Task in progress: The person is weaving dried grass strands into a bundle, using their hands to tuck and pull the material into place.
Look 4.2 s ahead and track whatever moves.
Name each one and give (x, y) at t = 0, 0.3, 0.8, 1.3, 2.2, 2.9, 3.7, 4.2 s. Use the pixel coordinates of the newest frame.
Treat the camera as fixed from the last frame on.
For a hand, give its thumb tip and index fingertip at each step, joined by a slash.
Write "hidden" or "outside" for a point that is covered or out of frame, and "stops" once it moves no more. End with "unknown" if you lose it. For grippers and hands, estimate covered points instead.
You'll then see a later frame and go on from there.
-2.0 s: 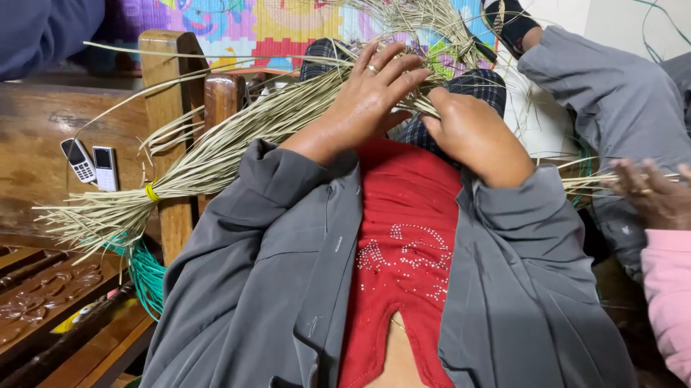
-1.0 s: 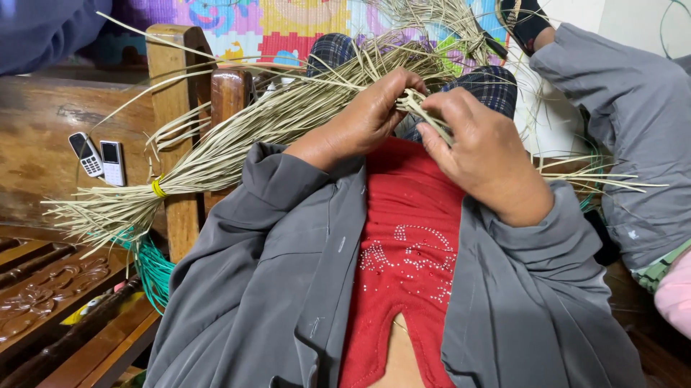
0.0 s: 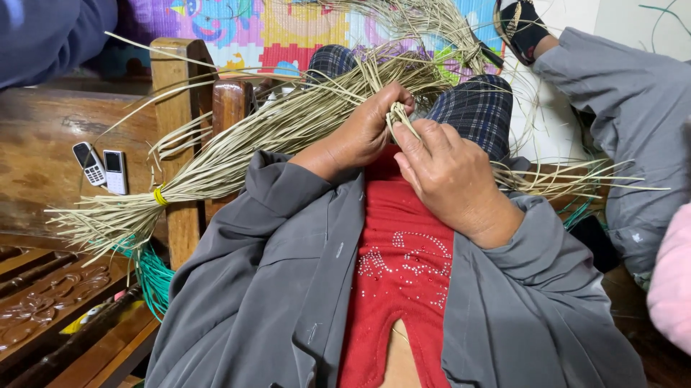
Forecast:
left hand: (411, 111)/(412, 112) (411, 116)/(412, 113) (402, 115)/(407, 106) (401, 109)/(404, 97) (373, 122)/(374, 104) (379, 118)/(376, 114) (378, 118)/(379, 115) (361, 118)/(356, 113)
right hand: (396, 150)/(394, 121) (401, 147)/(399, 120) (415, 147)/(423, 107) (411, 149)/(411, 129) (411, 143)/(413, 128) (404, 141)/(403, 130) (410, 133)/(403, 129) (412, 131)/(405, 128)

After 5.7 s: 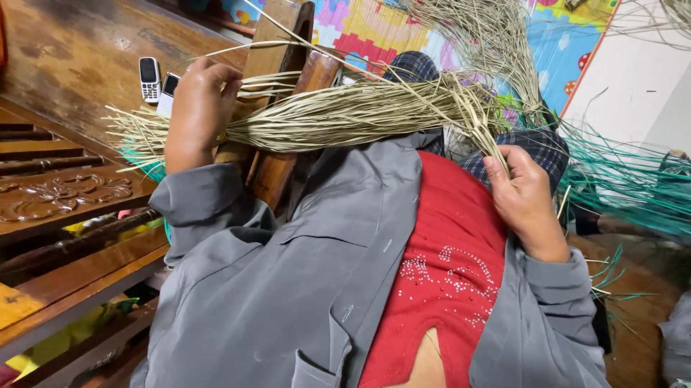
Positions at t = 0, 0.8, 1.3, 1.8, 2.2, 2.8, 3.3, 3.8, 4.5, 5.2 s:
small woven bunch of dried grass: (482, 135) (476, 141) (477, 140) (479, 138) (481, 140) (481, 140) (481, 140) (483, 138) (509, 131) (501, 134)
single dried grass strand: (265, 77) (275, 80) (276, 70) (232, 26) outside (286, 84) (354, 122) (360, 123) (439, 122) (437, 122)
left hand: (239, 84)/(238, 81) (257, 83)/(252, 84) (249, 81)/(249, 83) (208, 41)/(199, 50) (179, 11)/(174, 33) (285, 99)/(270, 96) (454, 162)/(453, 155) (468, 173)/(469, 165) (424, 120)/(422, 125) (418, 116)/(420, 121)
right hand: (487, 162)/(486, 156) (481, 167)/(480, 160) (483, 167)/(482, 160) (484, 167)/(483, 159) (485, 166)/(484, 161) (483, 167)/(482, 166) (485, 163)/(482, 165) (480, 160)/(476, 163) (500, 152)/(502, 157) (495, 156)/(497, 161)

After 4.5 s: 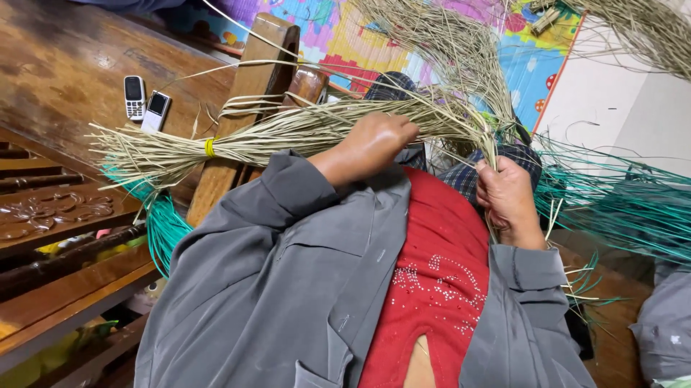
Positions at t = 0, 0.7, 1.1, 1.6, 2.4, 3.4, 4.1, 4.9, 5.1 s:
small woven bunch of dried grass: (486, 143) (478, 146) (469, 139) (493, 139) (455, 137) (525, 139) (527, 144) (546, 147) (545, 147)
single dried grass strand: (421, 134) (419, 134) (429, 137) hidden hidden (444, 100) (440, 91) (402, 70) (401, 70)
left hand: (407, 132)/(405, 136) (402, 128)/(404, 132) (413, 140)/(416, 145) (421, 132)/(427, 138) (430, 142)/(431, 147) (427, 101)/(432, 107) (425, 94)/(426, 89) (388, 72)/(390, 69) (383, 68)/(389, 69)
right hand: (478, 163)/(480, 168) (474, 167)/(475, 172) (462, 164)/(464, 164) (489, 164)/(495, 159) (446, 159)/(450, 156) (514, 151)/(514, 163) (515, 161)/(517, 167) (535, 160)/(537, 165) (534, 161)/(534, 167)

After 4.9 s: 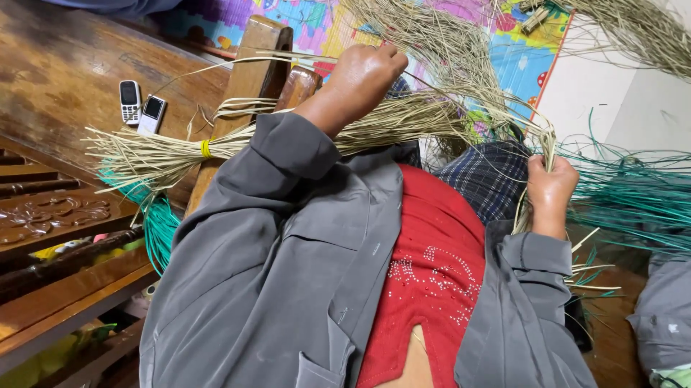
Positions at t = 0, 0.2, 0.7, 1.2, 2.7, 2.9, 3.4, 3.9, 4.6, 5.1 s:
small woven bunch of dried grass: (547, 142) (546, 142) (524, 149) (487, 140) (457, 140) (453, 141) (443, 141) (439, 143) stops
single dried grass strand: (402, 69) (401, 69) (337, 73) hidden hidden hidden hidden hidden hidden hidden
left hand: (388, 71)/(390, 68) (383, 67)/(389, 67) (343, 32)/(337, 38) (438, 146)/(436, 149) unknown
right hand: (537, 155)/(539, 161) (536, 157)/(536, 163) (514, 168)/(515, 170) (467, 155)/(472, 158) (450, 160)/(449, 153) (448, 163)/(449, 152) (449, 168)/(455, 145) (447, 160)/(450, 147) (453, 156)/(439, 160) (454, 154)/(438, 160)

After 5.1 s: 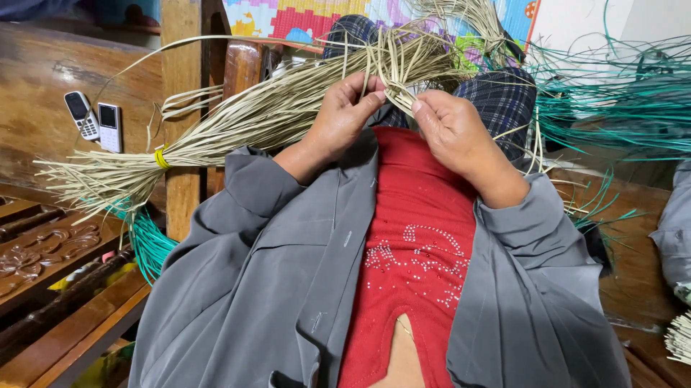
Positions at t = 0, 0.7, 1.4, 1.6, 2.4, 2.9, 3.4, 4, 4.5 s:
left hand: (387, 96)/(389, 91) (386, 103)/(387, 102) (383, 98)/(380, 104) (382, 90)/(379, 105) (356, 76)/(372, 92) (348, 76)/(365, 73) (371, 95)/(387, 77) (373, 95)/(387, 82) (368, 87)/(380, 71)
right hand: (420, 103)/(404, 113) (425, 98)/(424, 120) (412, 118)/(404, 124) (409, 121)/(402, 126) (411, 120)/(403, 125) (412, 120)/(406, 125) (412, 122)/(410, 127) (416, 120)/(411, 122) (416, 121)/(411, 120)

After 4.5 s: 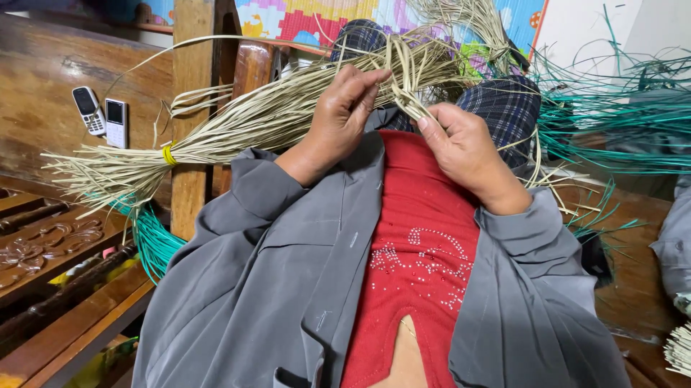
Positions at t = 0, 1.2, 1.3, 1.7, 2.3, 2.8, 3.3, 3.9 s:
left hand: (377, 90)/(389, 74) (382, 108)/(401, 82) (390, 103)/(395, 85) (390, 98)/(389, 92) (391, 103)/(388, 96) (392, 102)/(392, 96) stops
right hand: (423, 124)/(418, 123) (423, 122)/(417, 117) (424, 119)/(416, 119) (421, 116)/(413, 125) (417, 112)/(413, 126) (416, 117)/(407, 124) (411, 135)/(424, 85) (408, 126)/(408, 107)

